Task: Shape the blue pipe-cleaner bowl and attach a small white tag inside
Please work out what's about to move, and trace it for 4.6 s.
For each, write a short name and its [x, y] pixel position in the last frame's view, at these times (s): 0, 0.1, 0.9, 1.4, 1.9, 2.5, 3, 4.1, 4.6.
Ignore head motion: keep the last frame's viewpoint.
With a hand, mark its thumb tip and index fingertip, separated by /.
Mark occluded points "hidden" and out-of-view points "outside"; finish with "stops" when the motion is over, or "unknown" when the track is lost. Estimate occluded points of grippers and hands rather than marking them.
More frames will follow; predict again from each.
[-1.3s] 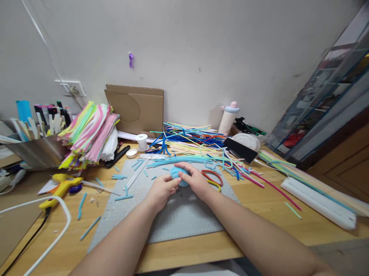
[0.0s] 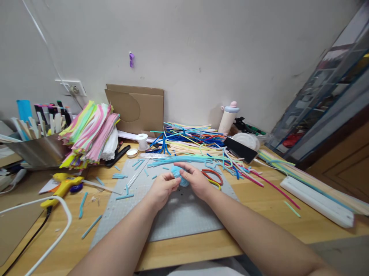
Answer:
blue pipe-cleaner bowl: [179, 176] [179, 177] [176, 177] [174, 170] [178, 171] [172, 190] [173, 188] [180, 187] [182, 185]
left hand: [183, 179]/[177, 182] [183, 180]/[178, 181] [168, 164]/[170, 164] [174, 168]/[168, 157] [154, 164]/[160, 164] [158, 165]/[160, 164] [151, 163]/[153, 164] [176, 172]/[172, 166] [189, 197]/[183, 173]
right hand: [179, 171]/[174, 165] [178, 172]/[174, 165] [183, 168]/[182, 160] [183, 166]/[181, 163] [181, 173]/[180, 161] [178, 176]/[173, 168] [169, 190]/[164, 185] [184, 167]/[174, 162] [189, 191]/[180, 179]

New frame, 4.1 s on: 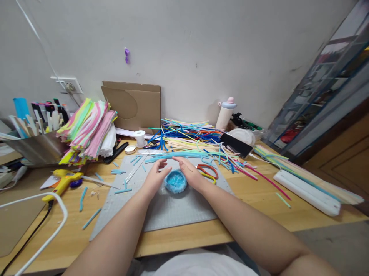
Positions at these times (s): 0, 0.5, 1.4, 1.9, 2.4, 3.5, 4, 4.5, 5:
blue pipe-cleaner bowl: [176, 182] [178, 180] [178, 182] [172, 171] [177, 174] [180, 171] stops
left hand: [172, 168]/[168, 161] [184, 191]/[179, 169] [185, 196]/[178, 166] [164, 158]/[181, 167] [170, 166]/[176, 166] [176, 171]/[180, 171] [176, 172]/[183, 173] [178, 177]/[181, 177] [178, 174]/[176, 177]
right hand: [180, 162]/[171, 158] [184, 185]/[176, 174] [183, 185]/[175, 172] [177, 164]/[172, 164] [179, 163]/[175, 160] [180, 161]/[177, 163] [181, 162]/[175, 164] [179, 162]/[174, 163] [180, 160]/[177, 161]

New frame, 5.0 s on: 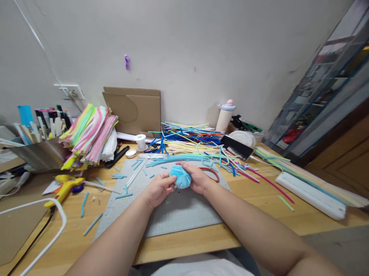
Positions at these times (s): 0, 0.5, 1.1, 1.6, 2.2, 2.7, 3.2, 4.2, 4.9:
blue pipe-cleaner bowl: [180, 176] [180, 174] [179, 173] [178, 174] [186, 171] [179, 174] [173, 181] [175, 179] [176, 178]
left hand: [178, 177]/[177, 180] [179, 175]/[178, 178] [176, 172]/[175, 178] [177, 172]/[178, 171] [168, 167]/[170, 167] [175, 173]/[171, 168] [168, 173]/[169, 176] [173, 168]/[175, 169] [172, 167]/[176, 167]
right hand: [181, 163]/[177, 164] [181, 163]/[178, 162] [181, 162]/[176, 164] [181, 162]/[174, 166] [187, 158]/[181, 160] [181, 162]/[177, 160] [172, 176]/[169, 170] [177, 165]/[172, 166] [177, 167]/[176, 165]

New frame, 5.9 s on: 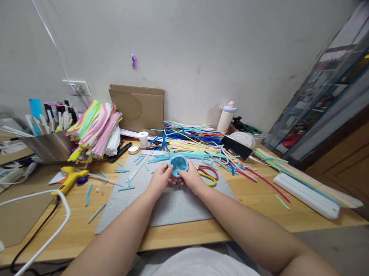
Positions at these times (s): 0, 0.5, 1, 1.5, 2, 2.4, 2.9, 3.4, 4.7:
blue pipe-cleaner bowl: [179, 166] [178, 167] [179, 162] [173, 169] [172, 167] [175, 175] [175, 175] [176, 172] [174, 171]
left hand: [177, 165]/[176, 168] [175, 165]/[174, 170] [174, 163]/[173, 156] [180, 176]/[173, 153] [180, 174]/[170, 155] [174, 167]/[179, 169] [177, 171]/[179, 170] [177, 169]/[179, 170] [179, 168]/[177, 172]
right hand: [176, 170]/[178, 161] [177, 172]/[178, 163] [176, 165]/[172, 164] [177, 165]/[174, 165] [175, 168]/[173, 170] [178, 165]/[177, 169] [176, 169]/[174, 169] [178, 166]/[178, 166] [177, 165]/[177, 166]

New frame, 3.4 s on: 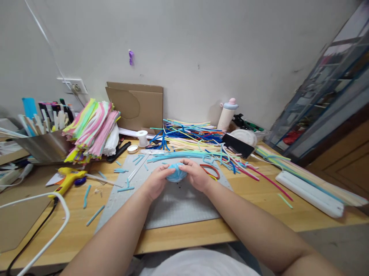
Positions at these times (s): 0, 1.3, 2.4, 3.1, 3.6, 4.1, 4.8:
left hand: [177, 169]/[179, 170] [179, 168]/[177, 172] [168, 155]/[173, 156] [169, 162]/[173, 164] [172, 166]/[175, 167] stops
right hand: [178, 166]/[178, 165] [177, 164]/[178, 166] [179, 154]/[177, 155] [173, 171]/[168, 156] [174, 176]/[167, 159] stops

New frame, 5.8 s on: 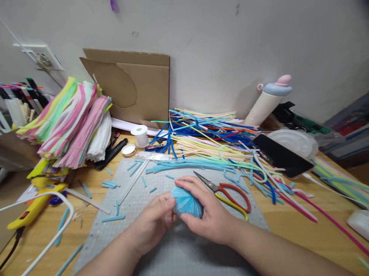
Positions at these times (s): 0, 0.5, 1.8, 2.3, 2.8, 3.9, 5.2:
blue pipe-cleaner bowl: [186, 202] [188, 196] [182, 215] [184, 207] [183, 219] [172, 204] [167, 194]
left hand: [178, 198]/[186, 203] [172, 191]/[181, 203] [179, 195]/[179, 195] [179, 195]/[176, 192] [174, 208]/[180, 206] [167, 185]/[180, 187] [157, 181]/[168, 177]
right hand: [183, 218]/[175, 184] [188, 192]/[179, 178] [188, 215]/[177, 197] [185, 194]/[187, 191] [190, 206]/[185, 207] [177, 188]/[177, 180] [171, 182]/[171, 180]

